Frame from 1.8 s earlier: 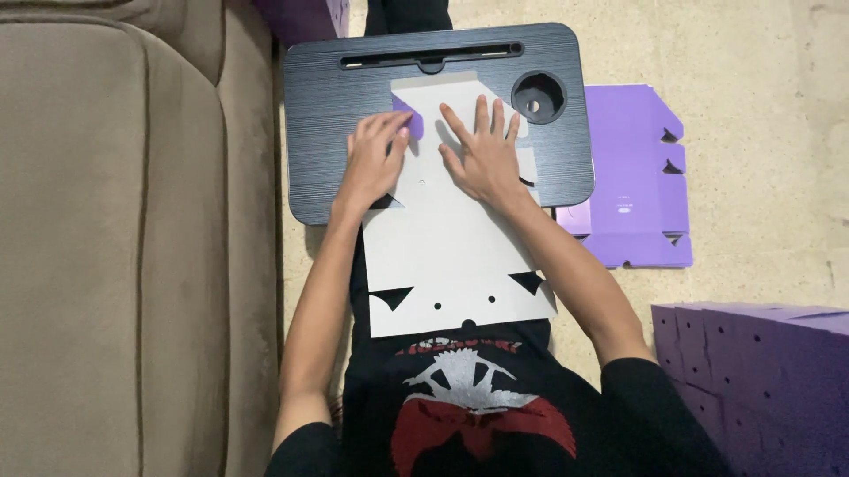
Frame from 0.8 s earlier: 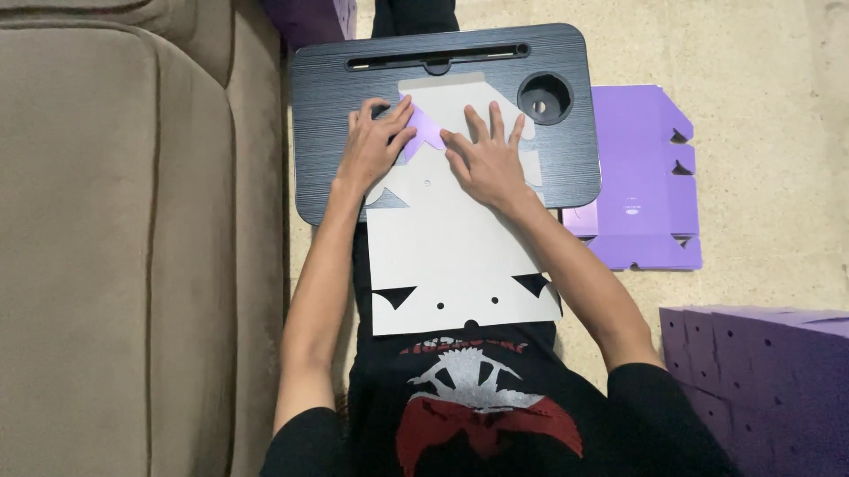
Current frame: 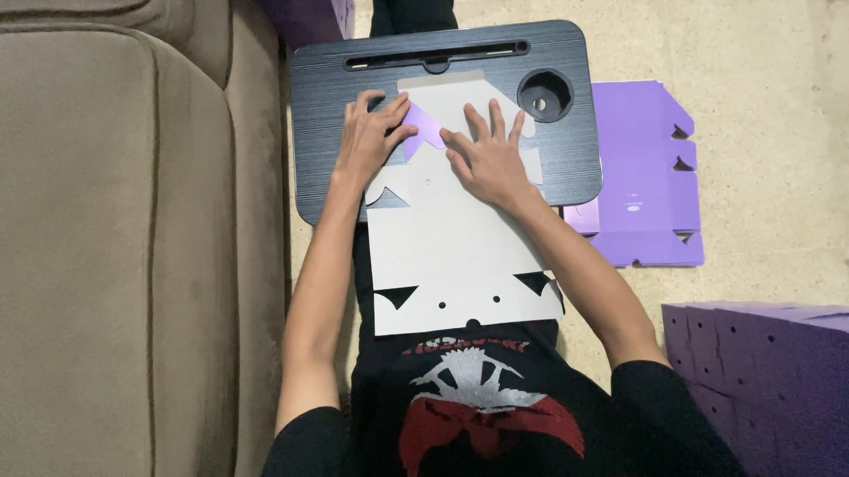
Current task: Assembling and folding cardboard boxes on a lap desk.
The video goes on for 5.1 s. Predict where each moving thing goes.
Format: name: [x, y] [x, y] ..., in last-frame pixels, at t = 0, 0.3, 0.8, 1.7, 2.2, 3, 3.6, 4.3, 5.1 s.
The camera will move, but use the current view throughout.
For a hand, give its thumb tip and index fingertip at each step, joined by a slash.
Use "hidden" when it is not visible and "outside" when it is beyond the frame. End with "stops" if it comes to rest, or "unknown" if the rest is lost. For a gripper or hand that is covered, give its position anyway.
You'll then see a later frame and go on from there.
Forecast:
left hand: [416, 131]/[412, 104] [415, 132]/[407, 101] [416, 142]/[409, 104] [410, 143]/[411, 107] [412, 133]/[411, 107] [419, 139]/[410, 108] [422, 149]/[411, 109] [426, 164]/[411, 105] [379, 127]/[384, 114]
right hand: [446, 153]/[445, 139] [449, 152]/[441, 134] [448, 151]/[442, 133] [449, 152]/[444, 134] [448, 153]/[444, 137] [450, 158]/[446, 142] [450, 158]/[448, 142] [452, 152]/[487, 111] [505, 115]/[509, 106]

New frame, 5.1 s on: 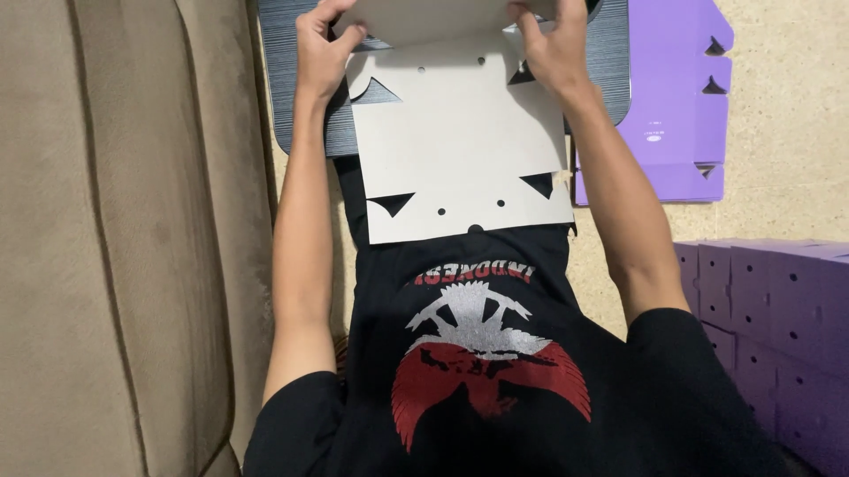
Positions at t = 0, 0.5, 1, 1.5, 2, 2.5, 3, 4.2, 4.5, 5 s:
left hand: [363, 26]/[369, 7] [375, 14]/[369, 5] [422, 71]/[397, 14] [425, 61]/[395, 30] [427, 67]/[390, 4] [431, 81]/outside [430, 80]/outside [424, 69]/outside [421, 69]/[397, 23] [429, 85]/[397, 20]
right hand: [517, 5]/outside [543, 74]/[508, 76] [523, 70]/[496, 72] [421, 56]/[422, 28] [414, 60]/[407, 37] [411, 51]/[405, 41] [379, 30]/outside [398, 30]/outside [396, 29]/outside [401, 27]/outside

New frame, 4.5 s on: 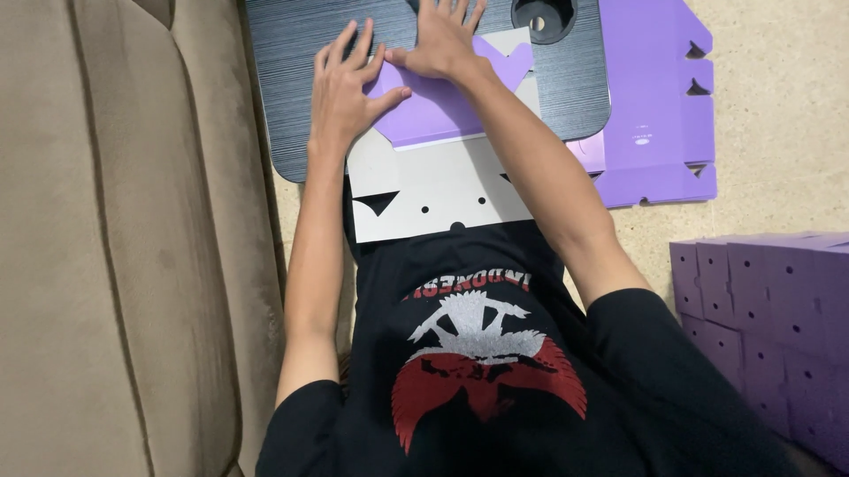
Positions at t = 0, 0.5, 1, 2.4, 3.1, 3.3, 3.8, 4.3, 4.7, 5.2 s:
right hand: [385, 55]/outside [390, 52]/outside [397, 52]/[407, 6] [458, 33]/outside [433, 41]/outside [434, 41]/outside [443, 39]/outside [473, 37]/outside [484, 36]/outside [496, 45]/[495, 21]

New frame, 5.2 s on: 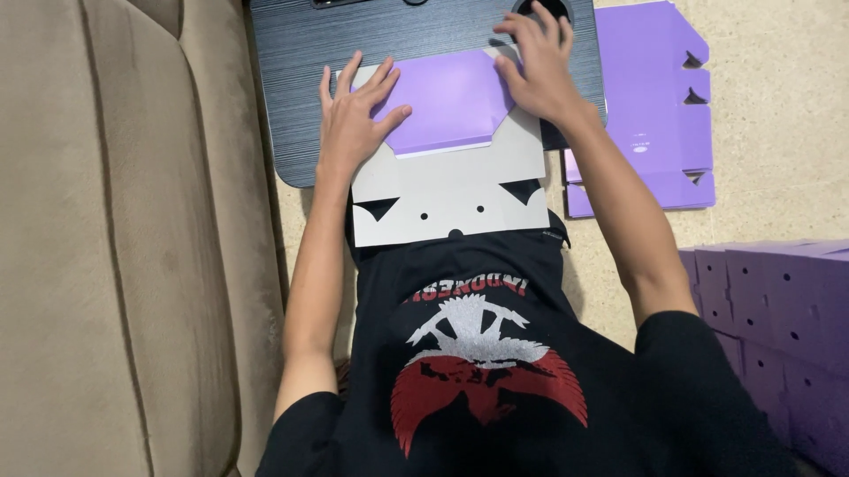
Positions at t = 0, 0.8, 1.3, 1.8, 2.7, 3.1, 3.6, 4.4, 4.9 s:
white and purple die-cut cardboard box blank: [444, 138] [445, 138] [441, 124] stops
left hand: [412, 107]/[398, 69] [423, 140]/[397, 61] [388, 49]/[375, 26] unknown
right hand: [497, 57]/[496, 34] [532, 80]/[517, 40] [523, 66]/[530, 28] [530, 81]/[534, 29] [530, 81]/[530, 32] [527, 81]/[542, 66] [495, 120]/[481, 87] [488, 118]/[473, 92] [478, 79]/[473, 74]

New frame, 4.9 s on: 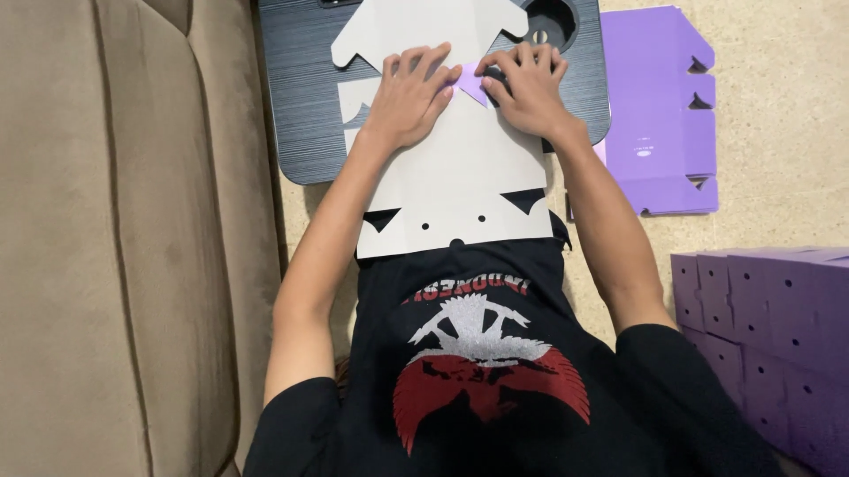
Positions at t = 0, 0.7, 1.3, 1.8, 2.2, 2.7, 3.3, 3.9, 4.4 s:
right hand: [484, 78]/[479, 73] [480, 63]/[496, 36] [481, 57]/outside [472, 66]/outside [476, 88]/[510, 3] [479, 101]/[500, 15] [474, 83]/[515, 4] [472, 69]/outside [471, 98]/[505, 4]

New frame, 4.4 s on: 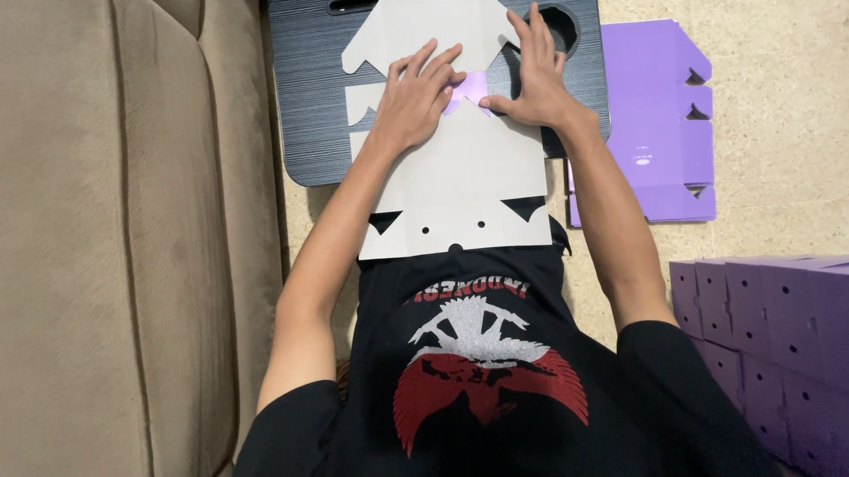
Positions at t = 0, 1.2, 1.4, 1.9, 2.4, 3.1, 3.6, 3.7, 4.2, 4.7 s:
left hand: [447, 88]/[455, 82] [448, 88]/[457, 79] [448, 88]/[457, 80] [448, 88]/[458, 78] [447, 87]/[456, 81] [446, 89]/[453, 83] [446, 87]/[454, 83] [445, 87]/[454, 84] [440, 86]/[456, 81] [446, 74]/[457, 45]
right hand: [474, 104]/[509, 14] [486, 73]/[519, 14] [485, 72]/[514, 14] [483, 93]/[510, 19] [480, 102]/[507, 22] [481, 107]/[503, 24] [482, 111]/[510, 16] [482, 111]/[510, 16] [482, 112]/[504, 22] [473, 98]/[509, 20]

